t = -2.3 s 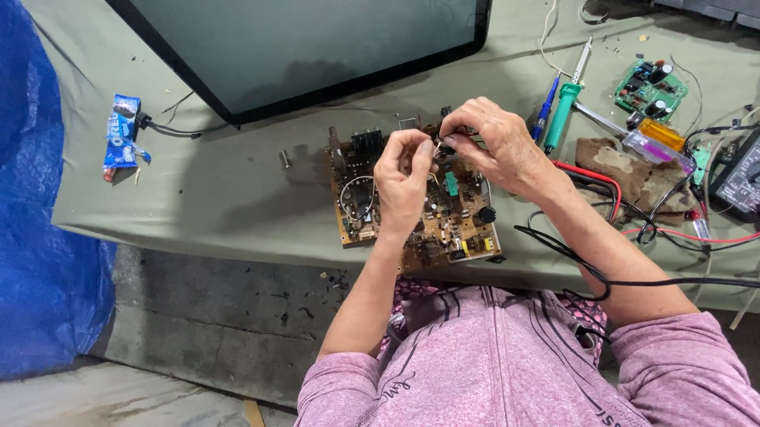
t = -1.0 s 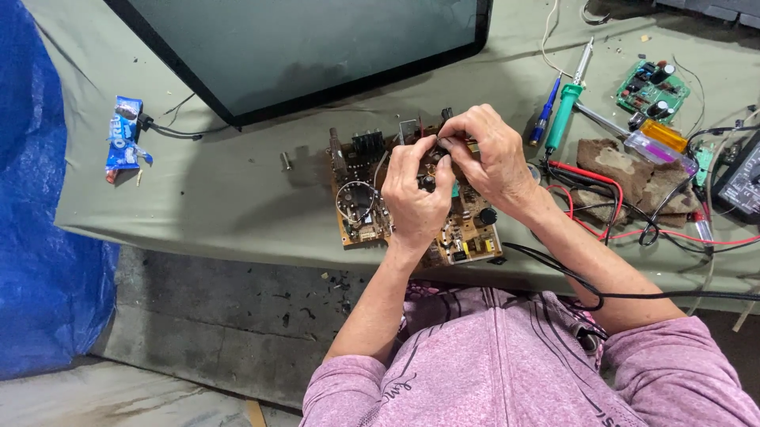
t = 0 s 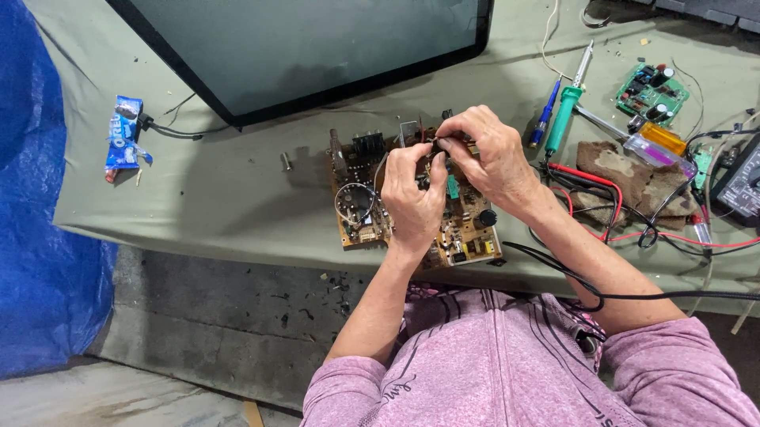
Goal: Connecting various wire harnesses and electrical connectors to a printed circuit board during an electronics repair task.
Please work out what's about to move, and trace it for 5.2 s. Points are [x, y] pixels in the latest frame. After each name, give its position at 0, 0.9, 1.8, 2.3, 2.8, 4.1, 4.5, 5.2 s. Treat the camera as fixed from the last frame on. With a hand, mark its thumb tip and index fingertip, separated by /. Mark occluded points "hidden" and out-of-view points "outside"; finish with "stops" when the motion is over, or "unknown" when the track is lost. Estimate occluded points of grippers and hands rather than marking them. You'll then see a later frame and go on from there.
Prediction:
left hand: [441, 154]/[431, 143] [441, 151]/[431, 135] [434, 154]/[434, 150] [435, 152]/[433, 148] [437, 153]/[439, 147] [439, 155]/[443, 156] stops
right hand: [443, 137]/[441, 133] [442, 135]/[440, 132] [440, 142]/[435, 137] [443, 137]/[439, 139] [444, 136]/[440, 137] [455, 145]/[455, 147] [452, 151]/[452, 144] [456, 143]/[451, 141]

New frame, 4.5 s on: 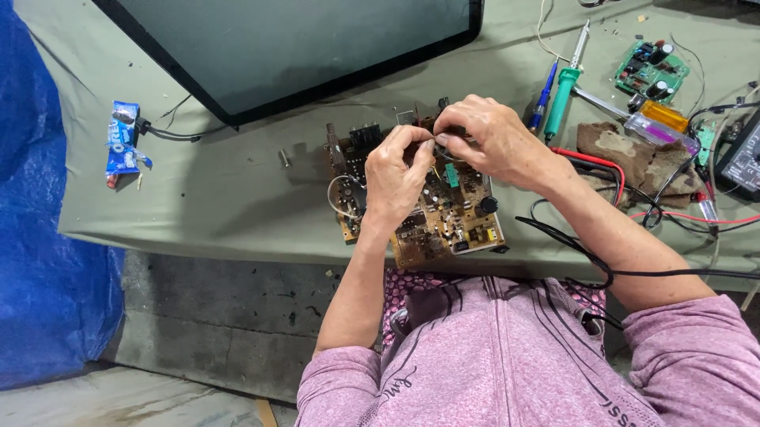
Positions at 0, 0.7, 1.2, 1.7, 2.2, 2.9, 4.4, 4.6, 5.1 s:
thin white wire: [342, 177] [349, 173] [334, 177] [342, 181] [346, 181] [362, 176] [365, 166] stops
right hand: [443, 137]/[443, 131] [446, 129]/[441, 127] [447, 129]/[447, 135] [451, 128]/[450, 131] [452, 128]/[452, 134] [450, 135]/[453, 135] [454, 134]/[458, 134] [453, 137]/[457, 137] [452, 135]/[451, 133]

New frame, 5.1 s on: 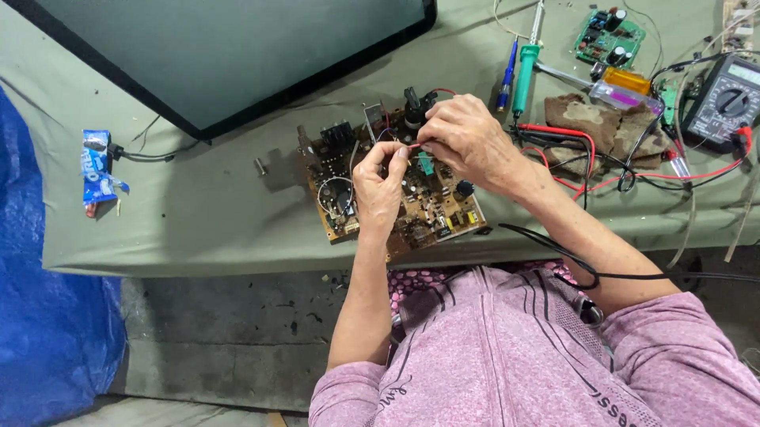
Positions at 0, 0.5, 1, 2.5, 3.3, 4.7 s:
thin white wire: [334, 178] [332, 182] [335, 185] [305, 195] [316, 180] [345, 190]
thin red wire: [413, 146] [410, 147] [410, 144] [421, 152] hidden [435, 150]
left hand: [405, 151]/[410, 154] [408, 156]/[410, 153] [409, 152]/[412, 151] [411, 159]/[410, 151] [405, 147]/[407, 147] [428, 151]/[433, 154]
right hand: [421, 141]/[421, 139] [412, 140]/[411, 132] [409, 135]/[409, 137] [434, 159]/[430, 143] [410, 140]/[409, 137] [437, 144]/[441, 145]

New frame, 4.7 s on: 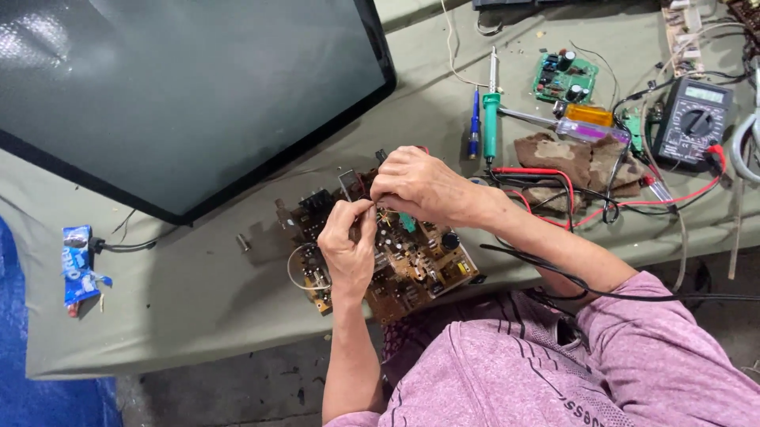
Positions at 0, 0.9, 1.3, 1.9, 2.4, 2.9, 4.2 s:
thin white wire: [299, 248] [295, 247] [293, 250] [286, 251] [300, 247] [302, 247] [282, 248]
left hand: [370, 204]/[376, 206] [371, 206]/[373, 205] [374, 203]/[373, 201] [375, 206]/[375, 208] [374, 211]/[380, 217] [375, 212]/[383, 215] [373, 214]/[377, 221]

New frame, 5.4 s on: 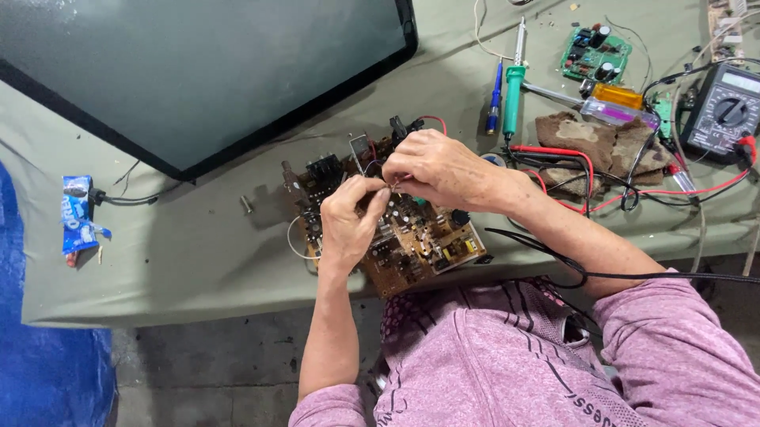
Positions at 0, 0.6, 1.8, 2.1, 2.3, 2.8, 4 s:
thin red wire: [392, 186] [384, 171] [384, 176] [385, 181] stops
left hand: [386, 189]/[389, 193] [380, 183]/[379, 181] [383, 184]/[385, 189] [388, 187]/[384, 189] [388, 188]/[381, 187] [386, 181]/[386, 186] [383, 184]/[388, 192]
right hand: [392, 182]/[396, 178] [389, 170]/[390, 165] [384, 168]/[384, 167] [388, 170]/[389, 172] stops

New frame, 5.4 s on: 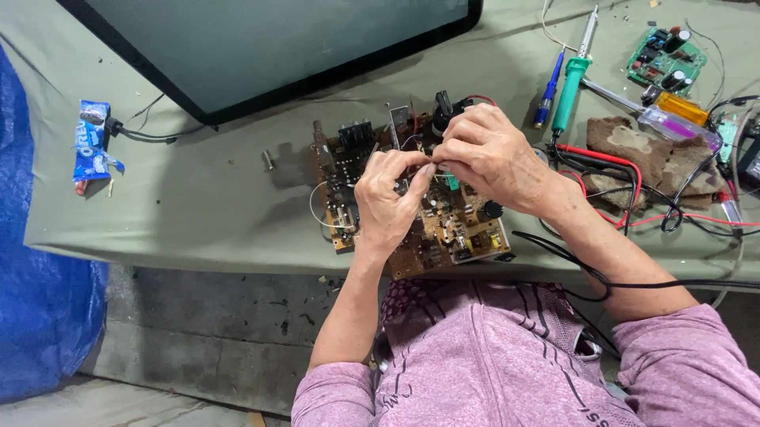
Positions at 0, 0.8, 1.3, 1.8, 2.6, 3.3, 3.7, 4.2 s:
thin white wire: [321, 185] [330, 182] [335, 179] [335, 179] [328, 183] [329, 181] [337, 182] [340, 177]
left hand: [433, 166]/[430, 163] [437, 173]/[437, 176] [433, 172]/[433, 164] [431, 168]/[431, 169] [430, 169]/[427, 165] [426, 166]/[424, 166] [415, 161]/[425, 166] [426, 163]/[429, 165]
right hand: [437, 155]/[442, 156] [446, 166]/[451, 164] [451, 153]/[453, 148] [435, 153]/[434, 149] [433, 154]/[430, 142] [427, 147]/[432, 149] [441, 155]/[438, 146] [434, 143]/[436, 138]

